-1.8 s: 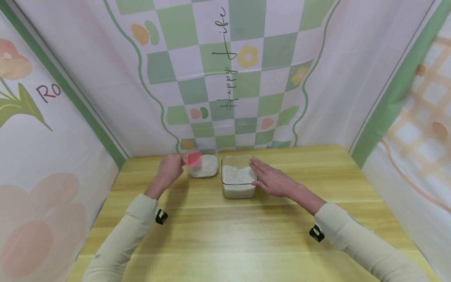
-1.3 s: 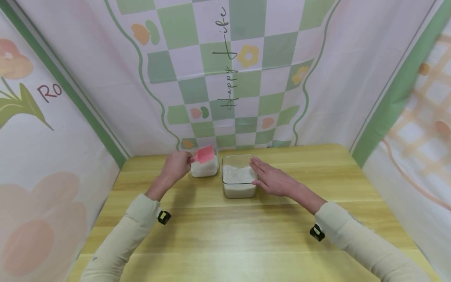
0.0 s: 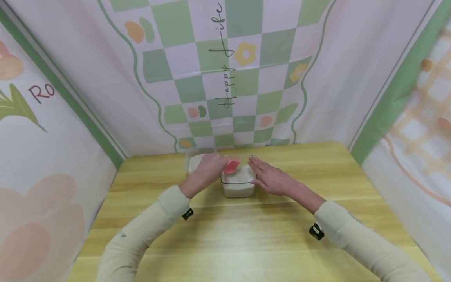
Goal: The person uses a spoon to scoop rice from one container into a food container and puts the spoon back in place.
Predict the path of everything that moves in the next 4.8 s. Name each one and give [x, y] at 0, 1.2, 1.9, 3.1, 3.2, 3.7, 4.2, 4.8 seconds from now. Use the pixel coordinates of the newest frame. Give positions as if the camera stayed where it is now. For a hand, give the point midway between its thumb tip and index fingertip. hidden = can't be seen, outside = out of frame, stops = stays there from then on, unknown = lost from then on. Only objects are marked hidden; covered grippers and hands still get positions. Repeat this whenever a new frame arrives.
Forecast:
pink plastic scoop: [231, 165] [240, 175] [237, 173] [223, 165] [221, 165] [213, 164] [202, 161] [194, 160]
left hand: [228, 166] [239, 173] [231, 174] [217, 171] [216, 171] [207, 171] [197, 169] [192, 166]

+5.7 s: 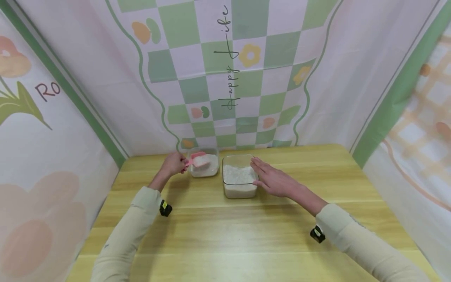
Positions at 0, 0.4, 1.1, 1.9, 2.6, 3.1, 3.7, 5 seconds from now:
pink plastic scoop: [198, 160] [198, 158] [199, 156] [194, 155] [190, 156] [192, 155] [213, 156] [235, 177]
left hand: [196, 164] [198, 163] [199, 161] [193, 162] [189, 162] [190, 161] [208, 161] [242, 174]

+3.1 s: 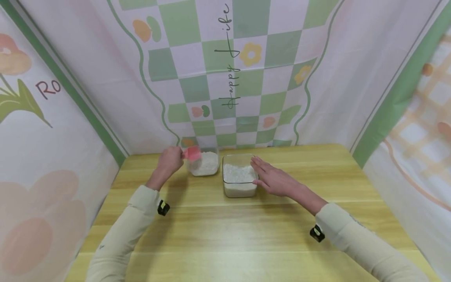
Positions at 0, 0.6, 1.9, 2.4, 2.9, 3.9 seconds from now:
pink plastic scoop: [192, 154] [214, 155] [235, 176] [239, 176] [237, 174] [234, 170]
left hand: [190, 160] [209, 160] [243, 174] [236, 176] [235, 176] [227, 176]

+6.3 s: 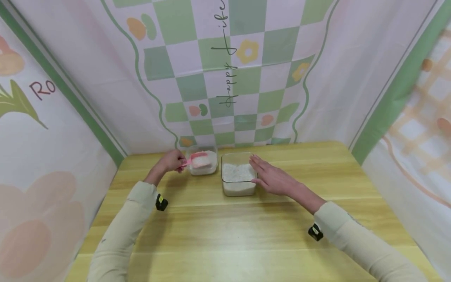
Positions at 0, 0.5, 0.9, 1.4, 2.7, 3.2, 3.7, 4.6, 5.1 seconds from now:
pink plastic scoop: [198, 160] [194, 162] [192, 162] [189, 162] [206, 154] [220, 155] [233, 160] [241, 173] [243, 175]
left hand: [195, 164] [191, 166] [188, 165] [185, 165] [202, 160] [215, 160] [227, 163] [240, 170] [241, 174]

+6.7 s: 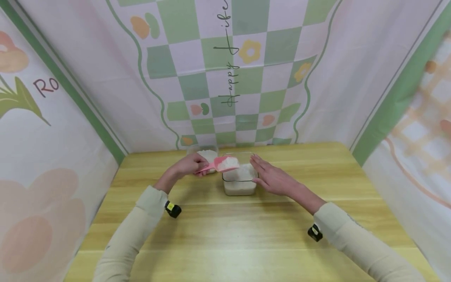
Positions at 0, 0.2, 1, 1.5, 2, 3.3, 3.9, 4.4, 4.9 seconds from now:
pink plastic scoop: [224, 164] [219, 162] [198, 158] [189, 158] [192, 159] [187, 160] [185, 159] [186, 155] [194, 149]
left hand: [217, 169] [211, 168] [193, 166] [187, 166] [189, 165] [185, 165] [183, 163] [185, 161] [192, 157]

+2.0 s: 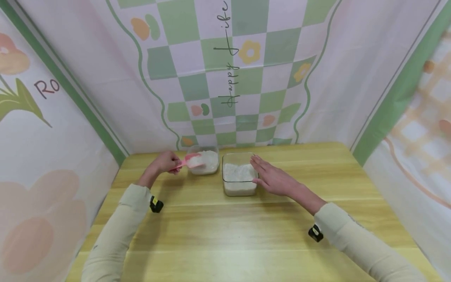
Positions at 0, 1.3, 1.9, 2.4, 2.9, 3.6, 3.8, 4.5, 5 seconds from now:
pink plastic scoop: [192, 160] [187, 160] [185, 160] [186, 155] [194, 149] [222, 157] [231, 160] [236, 171] [239, 175]
left hand: [190, 166] [185, 165] [184, 164] [185, 161] [192, 158] [217, 161] [226, 162] [238, 166] [242, 169]

